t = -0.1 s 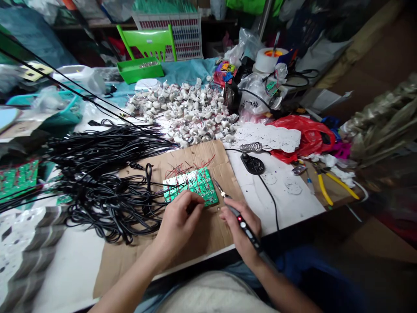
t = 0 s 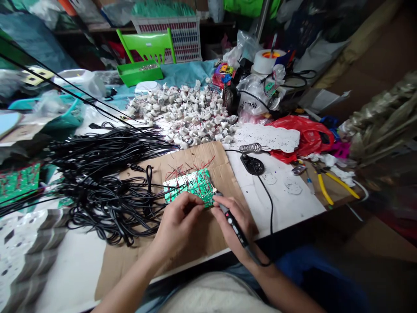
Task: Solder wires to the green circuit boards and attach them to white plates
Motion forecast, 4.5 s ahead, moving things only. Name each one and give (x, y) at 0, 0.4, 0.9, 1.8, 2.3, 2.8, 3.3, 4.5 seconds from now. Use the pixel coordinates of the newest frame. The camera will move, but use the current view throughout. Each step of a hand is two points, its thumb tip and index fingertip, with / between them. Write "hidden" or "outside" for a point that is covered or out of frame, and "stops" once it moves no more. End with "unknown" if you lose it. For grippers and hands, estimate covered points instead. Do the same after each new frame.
soldering iron: (234, 225) (228, 221) (225, 220) (244, 218) (261, 235) (262, 237) (260, 236) (256, 234)
black power cable: (149, 226) (144, 230) (140, 232) (148, 228) (154, 227) stops
right hand: (217, 210)/(213, 200) (207, 206)/(205, 196) (204, 205)/(203, 194) (226, 204)/(225, 196) (242, 224)/(235, 218) (241, 225)/(234, 223) (238, 224)/(231, 220) (236, 223)/(230, 218)

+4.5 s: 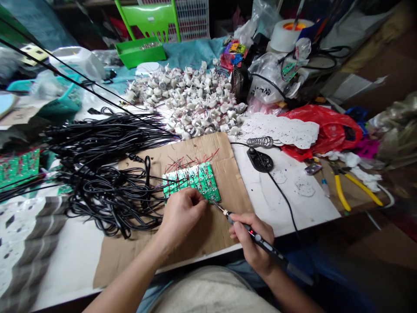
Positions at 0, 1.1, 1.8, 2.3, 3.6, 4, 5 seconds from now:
soldering iron: (259, 240) (264, 238) (263, 238) (262, 236) (260, 235) (262, 234) (263, 227)
black power cable: (149, 226) (148, 227) (146, 230) (140, 232) hidden hidden hidden
black power cable: hidden hidden hidden hidden (31, 129) (126, 216) (148, 217)
left hand: (203, 201)/(203, 207) (203, 201)/(202, 208) (200, 204)/(202, 208) (196, 193)/(194, 197) outside/(26, 102) (163, 175)/(173, 175) (194, 191)/(199, 192)
right hand: (238, 225)/(232, 219) (242, 221)/(236, 216) (243, 220)/(236, 214) (245, 220)/(238, 215) (242, 218)/(235, 213) (243, 218)/(236, 212) (244, 209)/(239, 205)

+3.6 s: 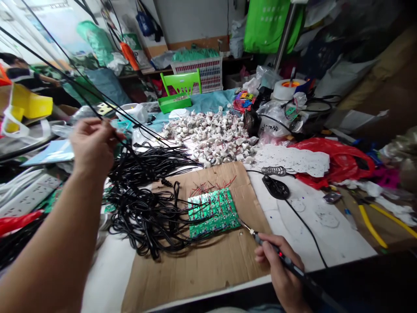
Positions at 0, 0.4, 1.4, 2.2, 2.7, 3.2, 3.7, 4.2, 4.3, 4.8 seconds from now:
soldering iron: (287, 263) (289, 262) (289, 253) (245, 226) (248, 230) (246, 233) (244, 234) (246, 234) (251, 226) (271, 248)
black power cable: (121, 161) (165, 230) (180, 235) (172, 239) (179, 244) (180, 242) (180, 242) (181, 240) (182, 241) (178, 238)
left hand: (105, 116)/(121, 145) (194, 197)/(201, 197) (218, 213)/(223, 214) (222, 213)/(220, 214) (217, 216)/(213, 224) (219, 225)/(215, 233) (222, 216)/(217, 227) (223, 221)/(217, 222) (223, 213)/(217, 217) (221, 211)/(220, 217)
right hand: (266, 242)/(258, 238) (267, 242)/(260, 237) (268, 233)/(261, 229) (227, 210)/(225, 200) (223, 214)/(221, 206) (226, 214)/(224, 207) (225, 217)/(223, 209) (229, 216)/(226, 208) (235, 214)/(234, 203) (257, 237)/(250, 230)

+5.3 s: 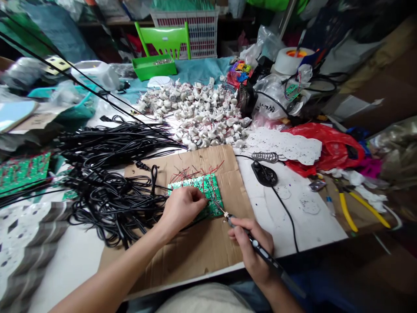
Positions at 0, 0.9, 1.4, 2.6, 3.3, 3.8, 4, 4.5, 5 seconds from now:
soldering iron: (257, 246) (245, 254) (251, 250) (248, 248) (253, 248) (251, 246) (249, 245) stops
black power cable: (151, 230) (152, 231) (152, 231) (153, 232) (150, 238) (148, 241) hidden hidden hidden
left hand: (204, 199)/(202, 206) (202, 200)/(203, 206) (202, 201)/(202, 207) (203, 200)/(202, 207) (202, 202)/(203, 206) (200, 204)/(203, 207) (198, 185)/(193, 188) (127, 147)/(134, 141) (152, 147)/(155, 147)
right hand: (238, 229)/(231, 224) (230, 236)/(224, 230) (235, 233)/(228, 225) (233, 232)/(226, 223) (237, 230)/(232, 223) stops

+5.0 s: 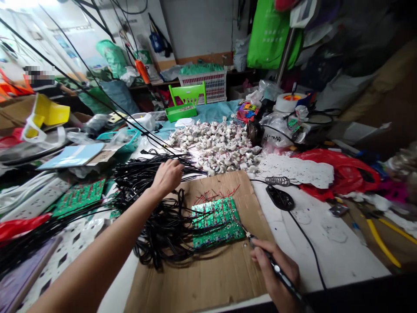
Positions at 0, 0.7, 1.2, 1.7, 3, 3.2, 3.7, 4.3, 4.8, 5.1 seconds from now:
soldering iron: (274, 265) (282, 267) (283, 266) (282, 264) (268, 247) (268, 248) (266, 251) (265, 248) (267, 250) (309, 243)
black power cable: (163, 167) (152, 179) (177, 225) (179, 228) (178, 224) stops
left hand: (183, 172)/(185, 172) (172, 139)/(168, 140) (221, 206)/(222, 210) (220, 205)/(222, 210) stops
right hand: (260, 253)/(255, 246) (265, 248)/(258, 241) (265, 247)/(259, 241) (264, 247)/(258, 240) (249, 230)/(245, 224) (249, 230)/(244, 225) (248, 231)/(242, 224) (246, 228)/(242, 222) (248, 230)/(243, 223) (295, 224)/(289, 219)

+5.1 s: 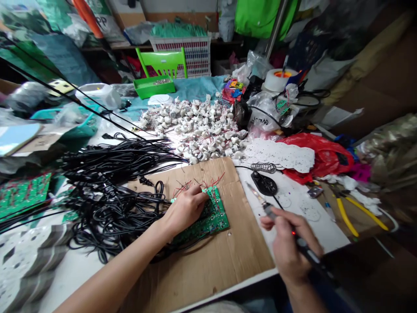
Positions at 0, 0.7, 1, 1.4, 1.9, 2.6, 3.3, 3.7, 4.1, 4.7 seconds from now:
soldering iron: (292, 234) (295, 185) stops
green circuit board panel with red wires: (201, 216) (201, 216) (201, 216) (201, 216) (202, 185) (201, 184) (201, 185) (201, 184) (200, 184) (197, 188)
black power cable: (149, 226) (141, 226) (138, 231) hidden hidden hidden hidden hidden hidden hidden
left hand: (203, 198)/(207, 202) (197, 202)/(201, 206) (202, 203)/(204, 205) (153, 295)/(162, 287) (155, 297)/(180, 238) (208, 166)/(216, 167) (204, 166)/(213, 164) (200, 170)/(212, 162) (197, 168)/(209, 163) (191, 177)/(199, 170)
right hand: (280, 217)/(273, 210) (266, 198)/(267, 187) (256, 239)/(250, 229) (249, 234)/(246, 234) (217, 185)/(221, 183) (215, 182)/(221, 184) (212, 184)/(220, 179) (207, 192)/(217, 184) (209, 189)/(213, 183) unknown

